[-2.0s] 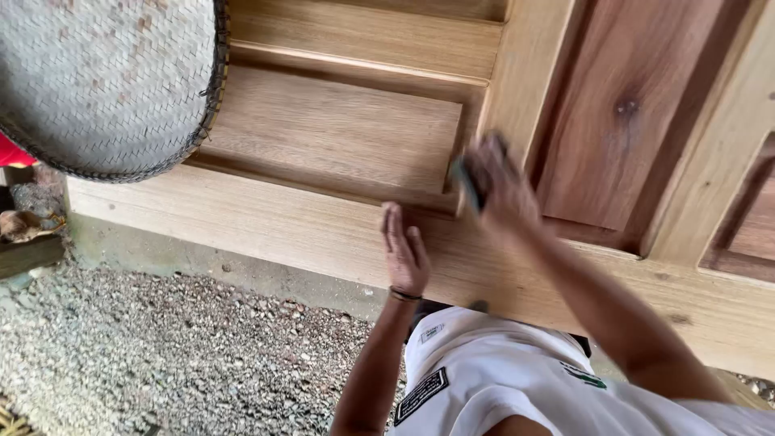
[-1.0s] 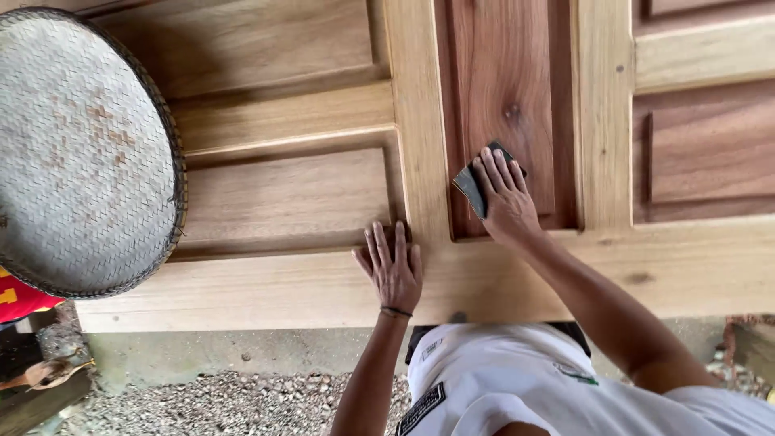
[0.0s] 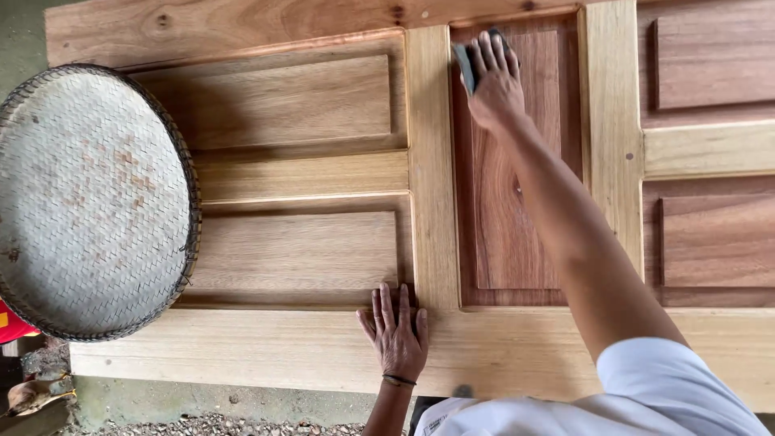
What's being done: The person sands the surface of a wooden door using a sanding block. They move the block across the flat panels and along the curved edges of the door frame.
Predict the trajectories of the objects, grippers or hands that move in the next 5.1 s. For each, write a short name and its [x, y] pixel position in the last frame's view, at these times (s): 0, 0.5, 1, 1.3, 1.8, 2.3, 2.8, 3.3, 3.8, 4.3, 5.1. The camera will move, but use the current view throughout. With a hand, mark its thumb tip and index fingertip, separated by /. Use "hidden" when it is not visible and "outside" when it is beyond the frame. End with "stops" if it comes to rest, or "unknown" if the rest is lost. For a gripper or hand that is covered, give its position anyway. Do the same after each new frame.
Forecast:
dark gray sandpaper block: [480, 62] [503, 74] [528, 110] [531, 115] [526, 77] [542, 338] [643, 348] [739, 355] outside outside outside
left hand: [422, 313]/[404, 286] [421, 311]/[402, 286] [423, 312]/[404, 287] [424, 312]/[405, 286] [428, 306]/[410, 281] [521, 341]/[509, 307] [572, 355]/[549, 322] [607, 395]/[576, 359] [594, 345]/[555, 329] outside outside
right hand: [462, 73]/[475, 39] [490, 80]/[485, 61] [520, 115]/[519, 84] [532, 126]/[524, 86] [508, 90]/[529, 55] [532, 369]/[544, 318] [658, 377]/[674, 331] unknown

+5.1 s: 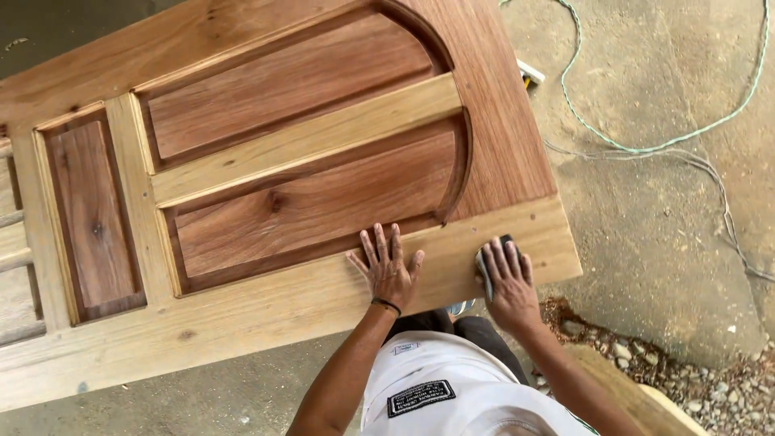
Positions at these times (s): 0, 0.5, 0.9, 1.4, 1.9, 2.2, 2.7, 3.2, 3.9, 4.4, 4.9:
dark gray sandpaper block: [495, 265] [510, 181] [485, 56] [513, 132] [518, 164] [441, 251] [497, 283] [482, 305] [507, 256] [538, 197] [492, 27]
left hand: [420, 255]/[393, 227] [440, 211]/[414, 184] [446, 187]/[417, 164] [527, 214]/[491, 196] [510, 241]/[481, 226] [407, 269]/[382, 264] [426, 396]/[416, 404] [402, 432]/[402, 428] [389, 338]/[362, 335] [499, 229]/[465, 227] [501, 216]/[468, 216]
right hand: [478, 274]/[486, 244] [494, 193]/[495, 162] [470, 76]/[470, 47] [505, 143]/[487, 122] [523, 180]/[494, 156] [470, 249]/[423, 247] [515, 302]/[473, 282] [487, 332]/[453, 304] [501, 281]/[481, 246] [536, 214]/[514, 184] [491, 55]/[472, 33]

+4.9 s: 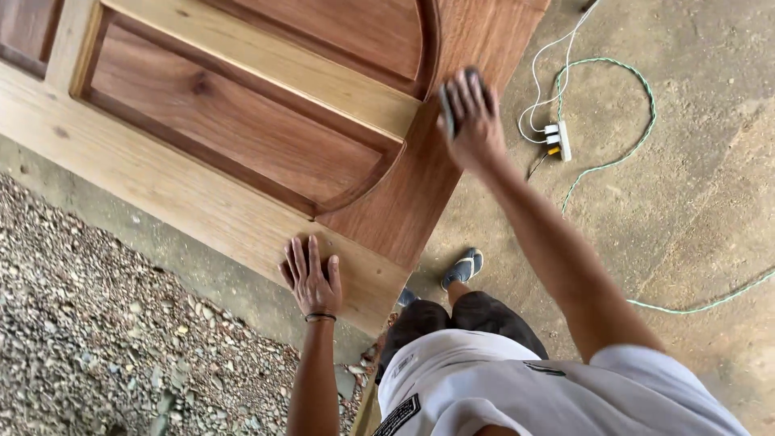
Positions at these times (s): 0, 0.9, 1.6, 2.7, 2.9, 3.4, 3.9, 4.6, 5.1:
dark gray sandpaper block: [458, 104] [444, 133] outside outside outside outside outside outside outside
left hand: [334, 258]/[312, 237] [334, 250]/[312, 228] [315, 201]/[280, 200] [372, 14]/[342, 26] [372, 13]/[340, 29] outside outside outside outside
right hand: [436, 128]/[439, 93] [435, 149]/[426, 117] [453, 11]/outside outside outside outside outside outside outside

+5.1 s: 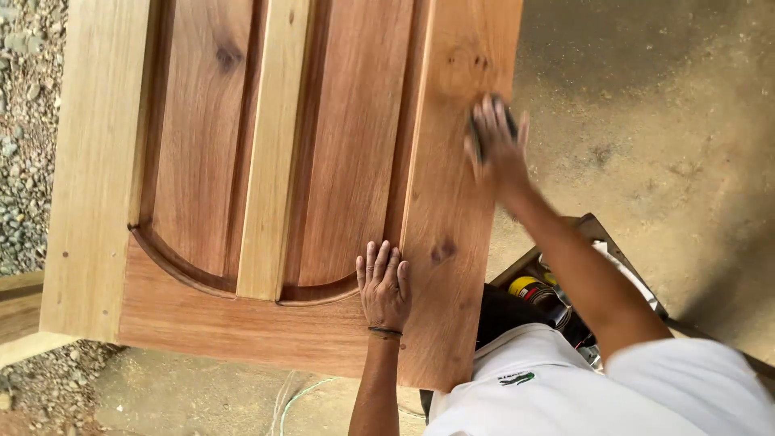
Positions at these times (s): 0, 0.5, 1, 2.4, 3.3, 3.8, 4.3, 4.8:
dark gray sandpaper block: [488, 130] [505, 30] [511, 10] outside [458, 118] [461, 97] outside outside
left hand: [403, 265]/[397, 249] [409, 274]/[400, 260] [426, 265]/[406, 251] [434, 254]/[405, 254] [434, 253]/[404, 251] [441, 223]/[409, 219] [463, 164]/[424, 157] [471, 124]/[433, 111]
right hand: [467, 140]/[478, 105] [490, 54]/[504, 21] [493, 27]/outside [487, 2]/outside [452, 123]/[438, 91] [472, 100]/[446, 62] [459, 15]/outside outside

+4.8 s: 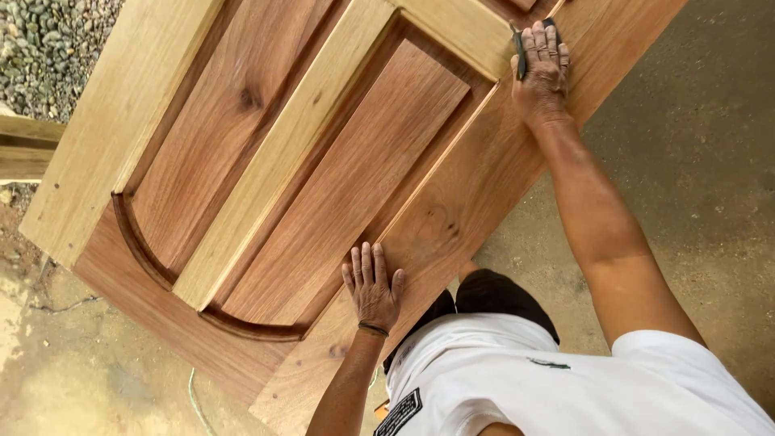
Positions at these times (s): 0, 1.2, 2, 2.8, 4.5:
dark gray sandpaper block: [532, 48] [523, 123] [489, 213] [406, 262] [385, 255]
left hand: [402, 274]/[378, 248] [352, 287]/[344, 264] [359, 286]/[352, 262] [347, 323]/[329, 305] [319, 325]/[297, 315]
right hand: [514, 73]/[526, 41] [502, 132]/[517, 106] [487, 209]/[485, 186] [422, 264]/[398, 241] [402, 249]/[382, 233]

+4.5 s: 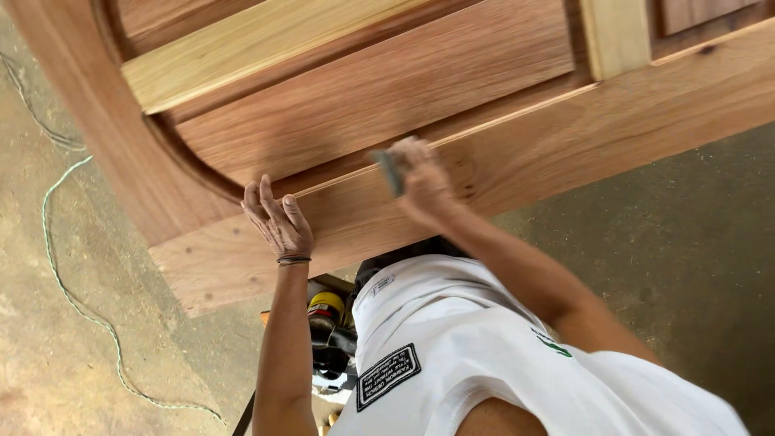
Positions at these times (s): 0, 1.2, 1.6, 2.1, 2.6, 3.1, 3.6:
dark gray sandpaper block: [395, 170] [555, 77] outside outside [651, 30] [624, 92] [630, 133]
left hand: [291, 197]/[271, 175] [443, 65]/[423, 42] [450, 60]/[428, 34] [447, 61]/[428, 33] [443, 63]/[426, 38] [578, 70]/[567, 45] [656, 88]/[655, 104]
right hand: [415, 175]/[406, 146] [565, 80]/[573, 46] outside [542, 9]/outside [656, 37]/[650, 34] [612, 94]/[629, 68] [655, 109]/[653, 106]

